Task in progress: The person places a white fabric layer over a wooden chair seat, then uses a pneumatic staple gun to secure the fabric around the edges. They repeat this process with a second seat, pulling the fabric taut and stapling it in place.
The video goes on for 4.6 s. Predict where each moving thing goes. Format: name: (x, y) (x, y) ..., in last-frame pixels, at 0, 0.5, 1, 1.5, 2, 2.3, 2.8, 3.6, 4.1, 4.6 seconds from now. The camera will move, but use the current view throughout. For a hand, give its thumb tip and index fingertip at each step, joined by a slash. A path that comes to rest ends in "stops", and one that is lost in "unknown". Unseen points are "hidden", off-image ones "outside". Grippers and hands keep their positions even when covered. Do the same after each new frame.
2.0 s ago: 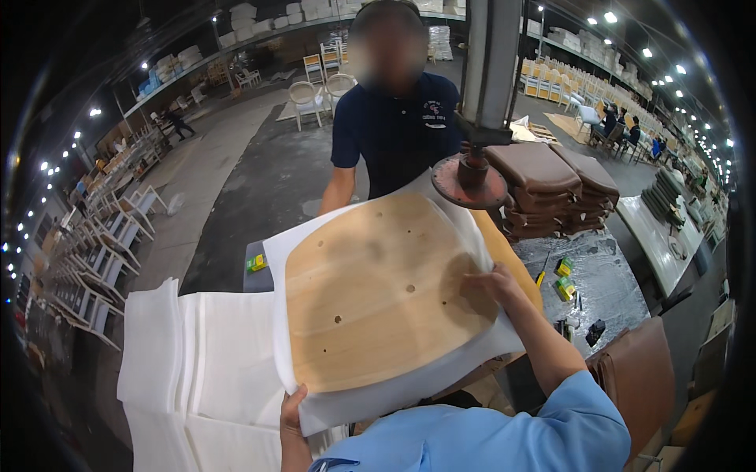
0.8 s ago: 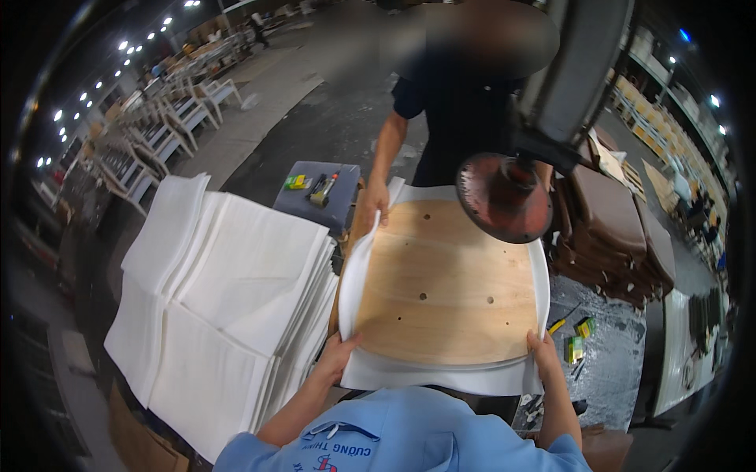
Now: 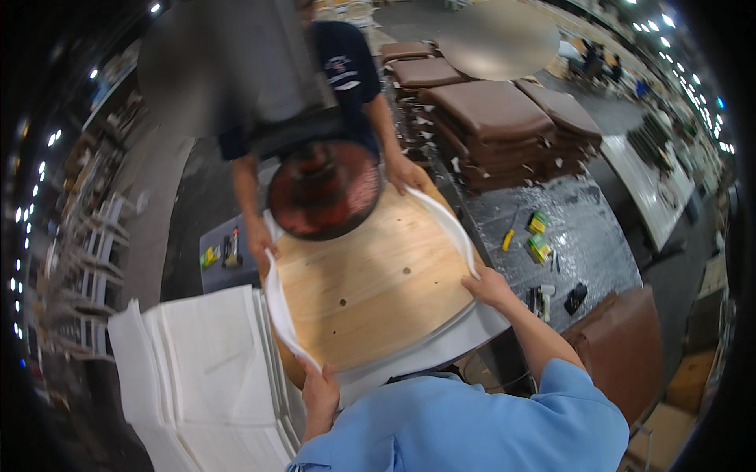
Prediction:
white padding sheet: (408, 359) (409, 360) (404, 367) (411, 365) (411, 365) (395, 371) (359, 373) (358, 378) (411, 363) (417, 358)
left hand: (328, 364)/(298, 354) (325, 372)/(298, 358) (289, 360)/(288, 359) (335, 389)/(347, 382) (344, 382)/(360, 375) (347, 370)/(371, 365) (360, 371)/(373, 368) (374, 378)/(378, 368) (286, 348)/(290, 349) (294, 356)/(295, 352)
right hand: (462, 279)/(467, 269) (454, 286)/(464, 266) (464, 286)/(471, 265) (499, 318)/(492, 322) (500, 338)/(499, 345) (394, 387)/(389, 358) (370, 383)/(358, 351) (374, 365)/(358, 355) (484, 260)/(483, 261) (483, 274)/(481, 274)

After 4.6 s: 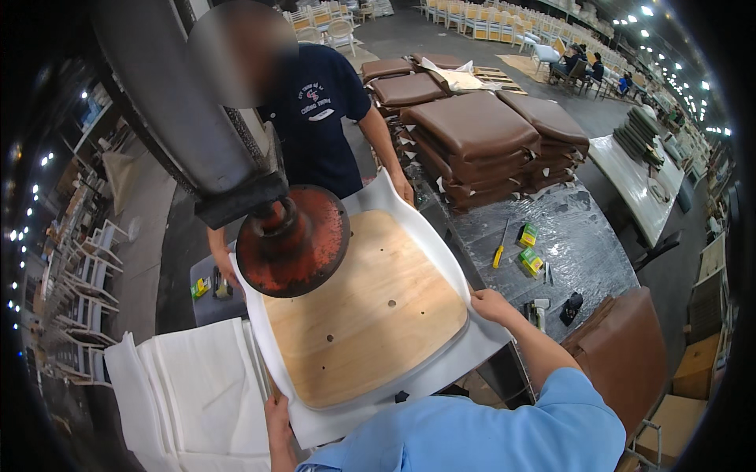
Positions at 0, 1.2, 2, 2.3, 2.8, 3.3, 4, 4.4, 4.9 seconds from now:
white padding sheet: (408, 386) (411, 382) (400, 390) (399, 390) (398, 389) (389, 376) stops
brown leather seat cover: hidden hidden hidden hidden (395, 392) (395, 392) (395, 392) (395, 392) (379, 392)
left hand: (286, 390)/(287, 386) (291, 365)/(293, 370) (279, 370)/(282, 371) (279, 368)/(287, 370) (276, 370)/(286, 375) (253, 360)/(256, 372) (333, 339)/(320, 318) (321, 340)/(325, 340) (343, 393)/(355, 400)
right hand: (469, 297)/(468, 297) (472, 278)/(472, 278) (461, 284)/(461, 287) (461, 281)/(468, 291) (453, 282)/(463, 297) (464, 274)/(470, 279) (385, 321)/(383, 301) (398, 299)/(400, 295) (391, 377)/(387, 386)

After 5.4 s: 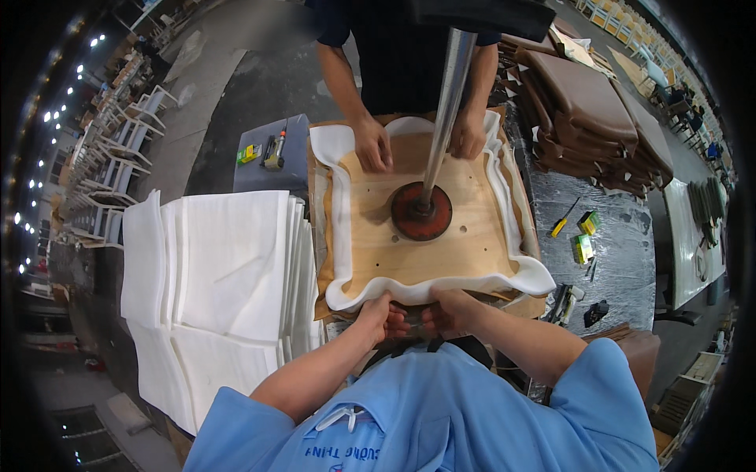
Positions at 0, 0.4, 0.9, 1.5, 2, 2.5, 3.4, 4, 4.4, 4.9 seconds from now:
brown leather seat cover: (419, 307) (419, 310) (434, 310) (439, 304) (455, 303) (439, 310) (455, 292) stops
left hand: (387, 290)/(400, 311) (385, 298)/(390, 328) (382, 295)/(393, 315) (449, 285)/(466, 305) (460, 291)/(472, 322) (392, 309)/(413, 319) (420, 316)/(421, 321) (464, 318)/(463, 303) (532, 319)/(529, 319) (562, 321)/(562, 319)
right hand: (431, 289)/(423, 311) (435, 295)/(433, 322) (498, 292)/(477, 305) (482, 277)/(474, 306) (495, 277)/(499, 303) (474, 291)/(464, 319) (510, 303)/(496, 319) (555, 308)/(562, 307) (567, 297)/(571, 294) (588, 296)/(563, 294)

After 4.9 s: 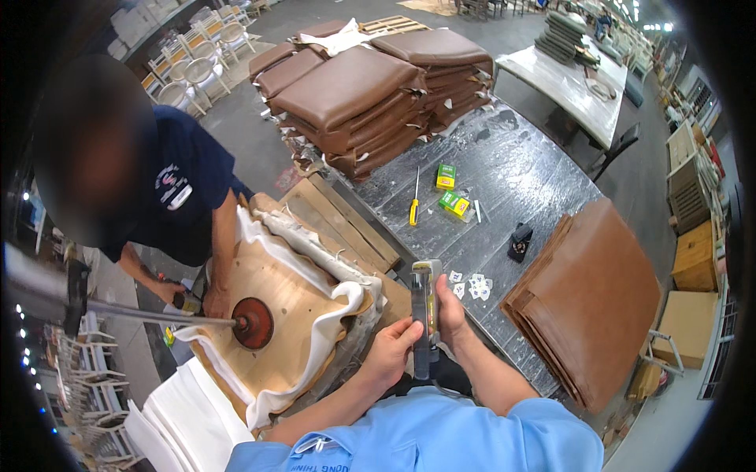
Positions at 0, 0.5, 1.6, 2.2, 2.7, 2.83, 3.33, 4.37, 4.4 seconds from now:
white padding sheet: (319, 354) (319, 354) (319, 354) (307, 378) (303, 386) (302, 388) (312, 389) (300, 385) (304, 384)
brown leather seat cover: (334, 358) (334, 358) (334, 358) (332, 362) (334, 356) (335, 353) (340, 345) (322, 370) (324, 368)
gray pneumatic staple gun: (425, 309) (400, 310) (403, 269) (377, 342) (351, 324) (342, 318) (340, 319) (344, 342) (343, 343)
left hand: (418, 327)/(427, 318) (413, 352)/(399, 318) (364, 295)/(374, 285) (343, 339)/(334, 337) (339, 331)/(332, 323) (338, 331)/(329, 318) (335, 333)/(332, 331) (312, 399)/(303, 390) (320, 407)/(304, 397)
right hand: (444, 272)/(415, 293) (419, 266)/(387, 281) (401, 279)/(404, 278) (370, 356)/(377, 341) (344, 336)/(350, 325) (337, 332)/(345, 322) (337, 333)/(344, 324) (348, 361)/(336, 331) (346, 362)/(334, 332)

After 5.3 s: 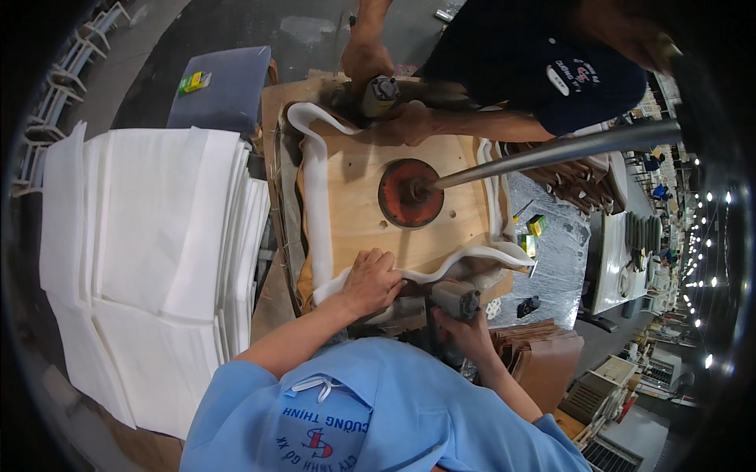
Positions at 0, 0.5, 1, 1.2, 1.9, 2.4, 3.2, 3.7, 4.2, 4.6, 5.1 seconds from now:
white padding sheet: (413, 277) (410, 269) (408, 270) (409, 271) (401, 276) (402, 275) (394, 276) (391, 276) (384, 277) (381, 280) (377, 279)
brown leather seat cover: (419, 289) (411, 281) (410, 281) (408, 283) (461, 273) (459, 270) (456, 269) (452, 270) (449, 271) (447, 271) (441, 275)
gray pneumatic staple gun: (454, 303) (439, 298) (435, 298) (435, 298) (489, 284) (483, 272) (478, 275) (477, 279) (475, 278) (471, 278) (464, 281)
left hand: (403, 286)/(394, 282) (408, 279)/(398, 279) (408, 279)/(399, 281) (406, 277)/(397, 277) (456, 273)/(448, 255) (452, 268)/(450, 260) (449, 269)/(448, 261) (444, 271)/(440, 268) (438, 273)/(433, 269) (434, 277)/(429, 272) (431, 276)/(427, 271)
right hand: (437, 312)/(444, 284) (423, 307)/(432, 277) (418, 307)/(429, 279) (421, 309)/(433, 279) (478, 289)/(480, 272) (472, 279)/(473, 270) (464, 281)/(468, 267) (461, 287)/(465, 276) (460, 286)/(462, 270) (453, 283)/(458, 268) (449, 290)/(451, 276)

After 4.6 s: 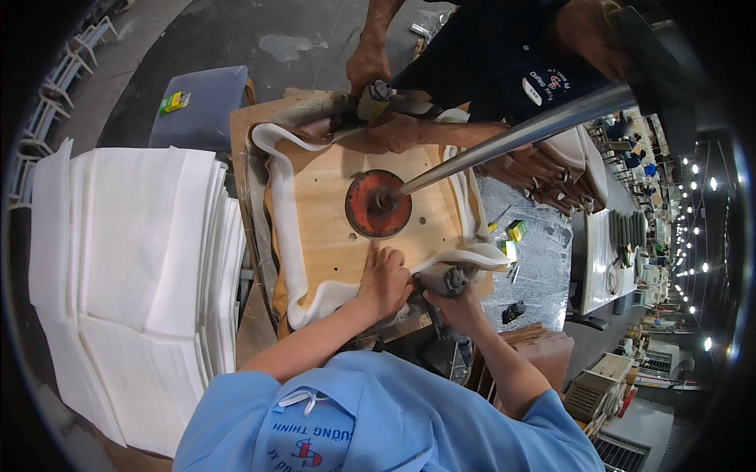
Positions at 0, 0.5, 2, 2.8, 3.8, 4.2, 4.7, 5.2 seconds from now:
white padding sheet: (351, 290) (347, 290) (341, 290) (338, 290) (336, 292) (337, 293) (388, 278) (388, 278)
brown leather seat cover: (417, 278) (412, 282) (406, 286) (403, 286) (403, 287) (401, 286) stops
gray pneumatic staple gun: (444, 284) (437, 288) (432, 291) (428, 292) (422, 303) (418, 303) (425, 306) (421, 317)
left hand: (408, 286)/(402, 281) (404, 285)/(400, 280) (396, 286)/(392, 282) (391, 287)/(391, 282) (390, 288)/(390, 282) (388, 286)/(388, 282) (369, 277)/(375, 270) (379, 339)/(390, 310)
right hand: (426, 290)/(431, 275) (422, 298)/(424, 284) (416, 297)/(422, 277) (412, 305)/(420, 280) (406, 318)/(416, 286) (402, 317)/(412, 285) (404, 317)/(416, 288) (404, 321)/(424, 292)

